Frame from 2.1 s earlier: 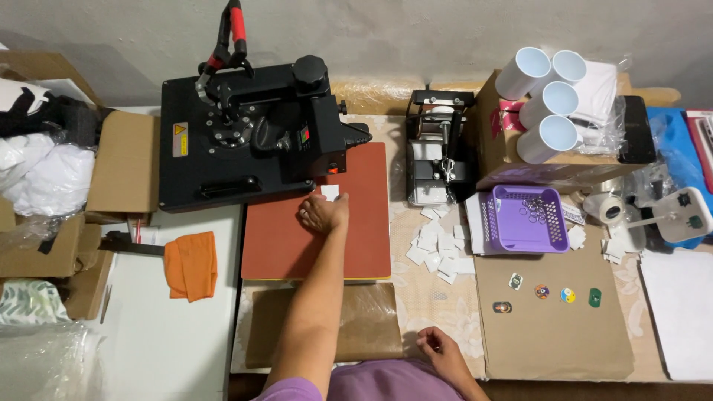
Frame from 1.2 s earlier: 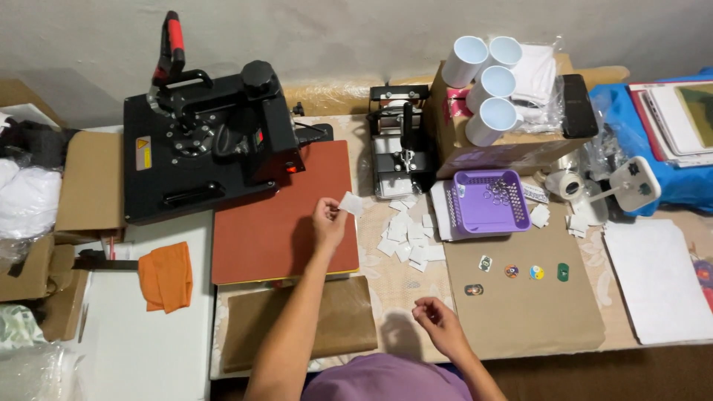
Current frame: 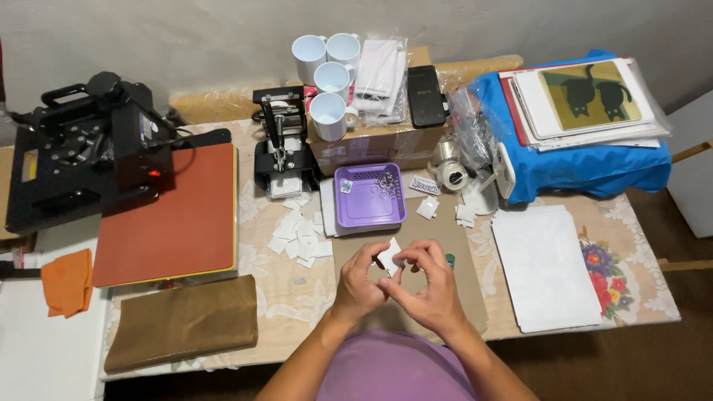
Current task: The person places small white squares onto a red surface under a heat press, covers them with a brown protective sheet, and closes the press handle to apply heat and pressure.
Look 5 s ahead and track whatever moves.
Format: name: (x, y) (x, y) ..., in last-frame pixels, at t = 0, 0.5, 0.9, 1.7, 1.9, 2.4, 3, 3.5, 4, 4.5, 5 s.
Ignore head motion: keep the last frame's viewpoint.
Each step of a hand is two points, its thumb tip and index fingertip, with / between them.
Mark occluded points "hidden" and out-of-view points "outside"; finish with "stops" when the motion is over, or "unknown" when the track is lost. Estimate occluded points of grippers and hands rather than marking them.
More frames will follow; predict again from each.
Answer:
small white paper square: (391, 257) (390, 254) (390, 254) (394, 258) (397, 262) (405, 263) (406, 260) (403, 261) (400, 262) stops
left hand: (396, 270)/(386, 246) (386, 265)/(389, 247) (391, 264)/(387, 248) (393, 265)/(398, 250) (397, 268)/(396, 252) (397, 269)/(405, 249) (401, 267)/(407, 247) (401, 274)/(404, 247) (401, 275)/(404, 247) (389, 272)/(395, 248) (393, 275)/(394, 251)
right hand: (383, 281)/(394, 259) (389, 263)/(393, 268) (392, 262)/(403, 276) (394, 264)/(400, 267) (401, 264)/(406, 267) (419, 263)/(423, 265) (417, 264)/(415, 265) (418, 266)/(417, 248) (414, 268)/(417, 251) (416, 262)/(413, 251) (410, 260)/(408, 261)

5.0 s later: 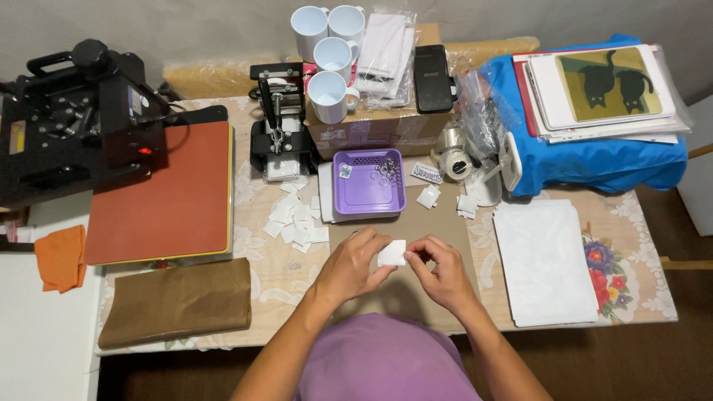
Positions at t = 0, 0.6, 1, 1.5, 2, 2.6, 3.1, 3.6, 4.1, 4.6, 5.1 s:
left hand: (389, 267)/(392, 243) (394, 262)/(390, 240) (405, 274)/(404, 243) (405, 270)/(407, 241) (403, 270)/(406, 243) (400, 269)/(404, 245) (402, 271)/(405, 246) (404, 268)/(408, 242) (404, 268)/(410, 240) (384, 253)/(391, 232) (375, 267)/(378, 258)
right hand: (407, 253)/(406, 254) (412, 253)/(411, 254) (419, 252)/(421, 256) (414, 265)/(416, 252) (417, 264)/(419, 247) (409, 266)/(413, 250) (405, 261)/(412, 260) (411, 261)/(413, 259) (417, 261)/(416, 258) (434, 250)/(440, 258) (424, 285)/(421, 282)

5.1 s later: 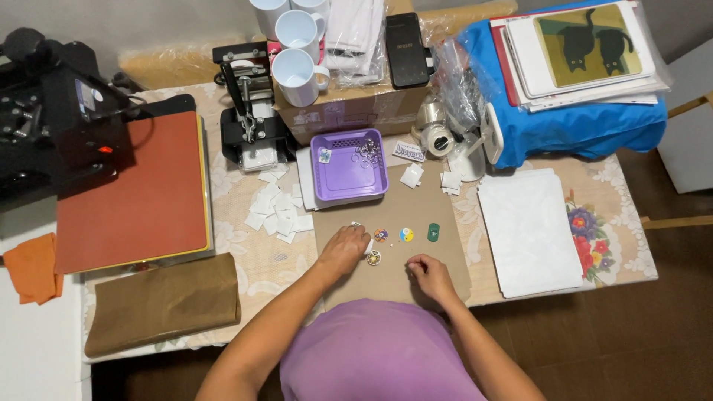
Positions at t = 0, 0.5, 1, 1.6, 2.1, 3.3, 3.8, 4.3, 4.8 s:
small white paper square: (368, 245) (345, 256) (342, 251) (389, 217) (424, 223) hidden hidden hidden hidden
left hand: (361, 252)/(363, 243) (349, 266)/(342, 248) (352, 259)/(341, 242) (397, 228)/(389, 209) (427, 237)/(425, 216) (269, 294)/(266, 288) (216, 311)/(216, 306) (252, 287)/(253, 279) (264, 275)/(261, 266)
right hand: (410, 265)/(408, 263) (389, 245)/(393, 239) (442, 292)/(437, 296) (575, 365)/(587, 355) (465, 279)/(467, 273) (284, 253)/(285, 253) (282, 230)/(283, 229) (272, 246)/(278, 240) (274, 253)/(276, 254)

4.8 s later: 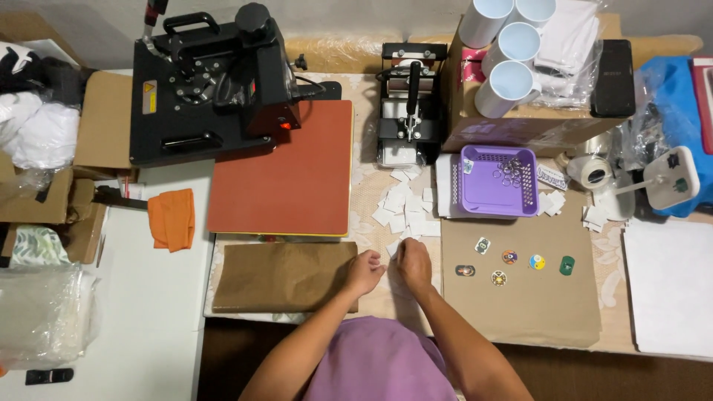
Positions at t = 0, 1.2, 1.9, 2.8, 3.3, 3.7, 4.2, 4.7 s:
small white paper square: (393, 248) (321, 244) (280, 187) (271, 189) stops
small white paper square: hidden hidden hidden hidden (407, 228) (408, 219) (302, 163) (293, 172)
left hand: (385, 268)/(380, 258) (306, 247)/(307, 242) (282, 203)/(258, 178) (333, 271)/(326, 264) (335, 266)/(332, 261) (316, 269)/(313, 266) (305, 263)/(302, 259) (306, 264)/(303, 263)
right hand: (402, 249)/(402, 250) (310, 246)/(317, 232) (371, 262)/(392, 256) (401, 230)/(415, 235) (393, 228)/(414, 229) (407, 218)/(410, 224) (318, 162)/(333, 156) (396, 229)/(415, 229)

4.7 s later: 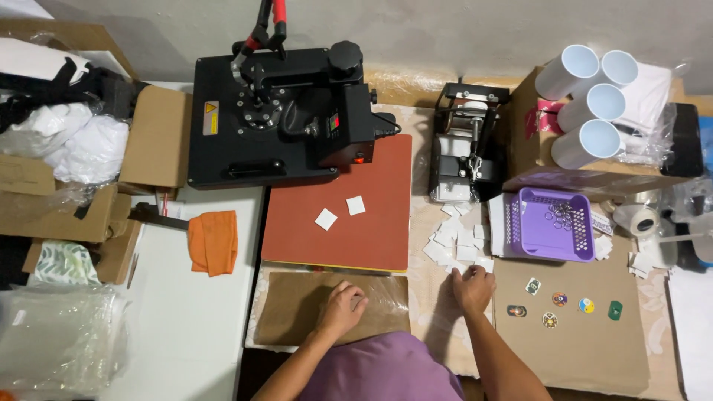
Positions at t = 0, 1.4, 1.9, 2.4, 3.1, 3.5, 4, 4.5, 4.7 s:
small white paper square: (355, 205) (355, 205) (357, 206) (368, 213) (369, 214) (369, 215) (369, 215) (369, 215) hidden
small white paper square: (469, 273) (388, 209) (354, 182) stops
brown protective sheet: (332, 309) (332, 309) (332, 309) (332, 309) (332, 309) (332, 309) (328, 309) (325, 288) (330, 280)
left hand: (366, 300)/(362, 298) (326, 241)/(315, 240) (321, 246)/(309, 242) (335, 221)/(319, 216) (330, 243)/(310, 234) (282, 292)/(266, 290) (275, 317)/(253, 324) (254, 295)/(251, 296) (266, 259)/(264, 264)
right hand: (455, 268)/(471, 268) (389, 211)/(398, 209) (349, 212)/(364, 195) (359, 213)/(374, 198) (341, 215)/(353, 182) (403, 283)/(414, 280) (391, 319)/(401, 328) (410, 277)/(403, 266) (418, 240)/(411, 237)

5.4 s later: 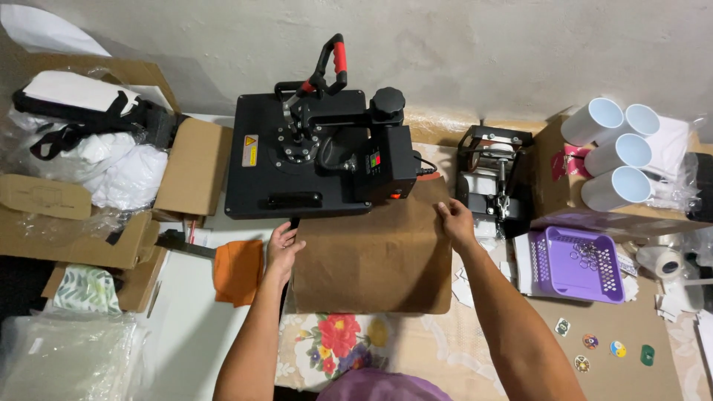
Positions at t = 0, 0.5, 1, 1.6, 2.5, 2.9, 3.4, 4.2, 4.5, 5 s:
brown protective sheet: (373, 247) (367, 242) (366, 238) (363, 303) (363, 303) (363, 303) (363, 303) (363, 303) (363, 303) hidden
black heat press swing top with red handle: (300, 154) (300, 154) (300, 154) (300, 153) (358, 225) (364, 226) stops
left hand: (307, 242)/(289, 222) (302, 228)/(289, 224) (297, 234)/(294, 232) (290, 213)/(283, 180) (330, 230)/(316, 213) (294, 212)/(285, 202) (300, 222)/(291, 213) (298, 225)/(290, 213) (304, 234)/(291, 215) (419, 149)/(405, 96)
right hand: (435, 202)/(442, 198) (441, 210)/(448, 197) (433, 238)/(439, 233) (429, 302)/(432, 295) (405, 264)/(428, 236) (425, 245)/(444, 222) (432, 237)/(456, 211) (424, 175)/(430, 144) (416, 204)/(432, 178) (429, 220)/(449, 201)

